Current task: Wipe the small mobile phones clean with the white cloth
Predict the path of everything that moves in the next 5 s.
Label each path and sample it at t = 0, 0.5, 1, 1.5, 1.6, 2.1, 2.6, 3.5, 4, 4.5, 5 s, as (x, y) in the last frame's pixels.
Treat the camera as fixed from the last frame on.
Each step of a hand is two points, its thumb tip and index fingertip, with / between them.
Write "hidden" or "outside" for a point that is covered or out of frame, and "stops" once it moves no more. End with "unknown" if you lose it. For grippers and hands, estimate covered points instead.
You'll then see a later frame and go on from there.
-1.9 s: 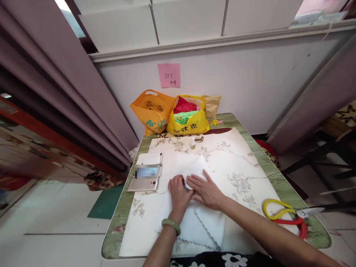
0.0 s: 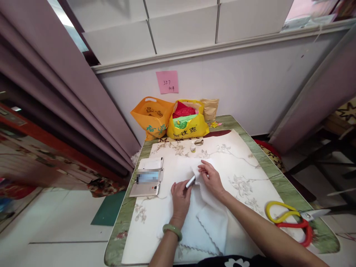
small silver mobile phone: (190, 182) (189, 183) (191, 180) (190, 182) (190, 182) (193, 180) (200, 179) (195, 181) (188, 187) (192, 184) (195, 180)
left hand: (190, 187)/(190, 182) (188, 188)/(189, 183) (189, 187)/(189, 184) (189, 187)/(188, 184) (189, 187)/(188, 184) (194, 183)/(194, 179) (199, 183)/(200, 180) (195, 186)/(193, 181) (190, 188)/(190, 184) unknown
right hand: (203, 173)/(197, 167) (194, 181)/(189, 170) (200, 172)/(198, 162) (200, 172)/(197, 168) (201, 172)/(197, 170) (203, 170)/(197, 167) (206, 167)/(201, 166) (210, 167)/(206, 160) (196, 184)/(191, 172) (195, 189)/(188, 178) (208, 177)/(205, 168)

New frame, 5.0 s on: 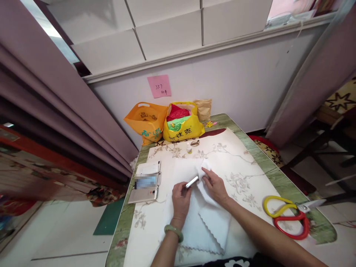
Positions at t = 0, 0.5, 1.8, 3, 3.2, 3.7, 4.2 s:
small silver mobile phone: (192, 182) (190, 178) hidden (191, 188) stops
left hand: (190, 187)/(189, 185) (192, 182)/(191, 178) (193, 190)/(193, 188) (191, 191)/(190, 193) (191, 192)/(190, 191) stops
right hand: (205, 177)/(202, 168) (209, 168)/(202, 164) (194, 189)/(188, 177) (199, 177)/(195, 169) (200, 179)/(195, 172) stops

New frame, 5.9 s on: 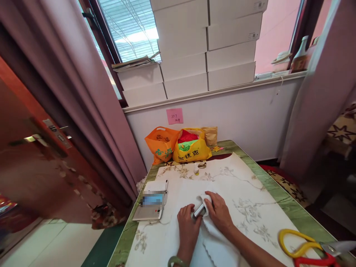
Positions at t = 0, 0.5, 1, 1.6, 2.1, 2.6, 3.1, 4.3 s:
small silver mobile phone: (199, 211) (197, 209) (199, 205) (201, 205) (201, 204) (203, 201) (209, 206) hidden
left hand: (198, 216)/(196, 209) (198, 209)/(198, 210) (202, 207)/(201, 205) (202, 209)/(202, 206) (201, 209)/(202, 205) (202, 207)/(201, 205) (209, 209)/(207, 204) (203, 209)/(203, 206)
right hand: (206, 201)/(205, 193) (204, 204)/(199, 195) (209, 200)/(204, 189) (211, 198)/(206, 187) (210, 198)/(206, 186) (215, 194)/(212, 190) (224, 196)/(217, 185) (206, 210)/(198, 198)

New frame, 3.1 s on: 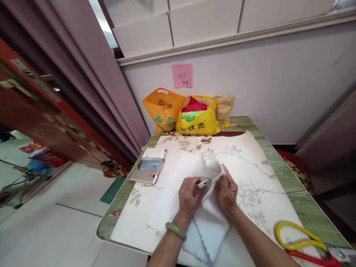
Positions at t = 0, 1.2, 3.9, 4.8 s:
right hand: (222, 178)/(217, 165) (198, 187)/(192, 175) (204, 178)/(200, 168) (214, 179)/(208, 168)

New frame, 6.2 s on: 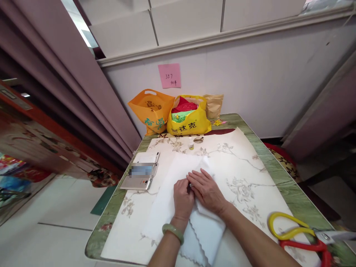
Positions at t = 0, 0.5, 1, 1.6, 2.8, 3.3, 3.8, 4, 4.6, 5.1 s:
small silver mobile phone: (190, 187) (200, 180) (190, 188) (190, 185) hidden hidden hidden hidden hidden hidden
scissors with yellow and red handles: (307, 237) (307, 237) (307, 237) (307, 237) (318, 233) (297, 220) (290, 222) (291, 221) (289, 227) (290, 224)
left hand: (190, 187)/(194, 184) (201, 190)/(197, 183) (193, 189)/(188, 173) (194, 187)/(186, 172) (193, 189)/(199, 175) (193, 189)/(199, 175) (194, 189)/(199, 175) (194, 189)/(198, 176) (193, 190)/(197, 177) (193, 192)/(197, 178)
right hand: (196, 186)/(187, 175) (215, 170)/(211, 162) (196, 190)/(187, 184) (200, 184)/(193, 177) (259, 219)/(261, 201) (266, 239)/(252, 217) (284, 191)/(296, 206) (283, 188)/(293, 199) (270, 195)/(276, 195) (281, 193)/(290, 201)

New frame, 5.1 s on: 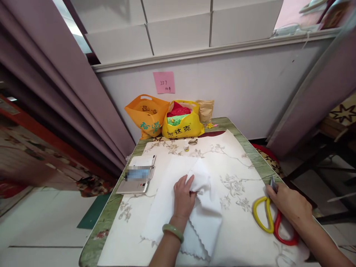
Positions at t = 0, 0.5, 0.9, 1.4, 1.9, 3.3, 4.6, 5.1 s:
small silver mobile phone: hidden hidden hidden hidden hidden (179, 183) (183, 177) (180, 189)
white cloth: (200, 209) (201, 202) (200, 198) (200, 203) (201, 207) (189, 206) (193, 204) (193, 203)
scissors with yellow and red handles: (275, 211) (247, 163) (239, 149) (280, 209) (273, 195) stops
left hand: (190, 191)/(193, 177) (189, 190)/(193, 176) (187, 190)/(192, 175) (190, 187)/(193, 174) (188, 191)/(192, 175) (184, 185)/(175, 168) (183, 185)/(180, 176) (179, 188)/(180, 176)
right hand: (267, 185)/(274, 192) (248, 151)/(254, 155) (245, 140)/(251, 145) (267, 183)/(273, 187) (216, 159)/(218, 166) (184, 182)/(178, 179) (192, 169)/(194, 165) (193, 173)/(187, 169)

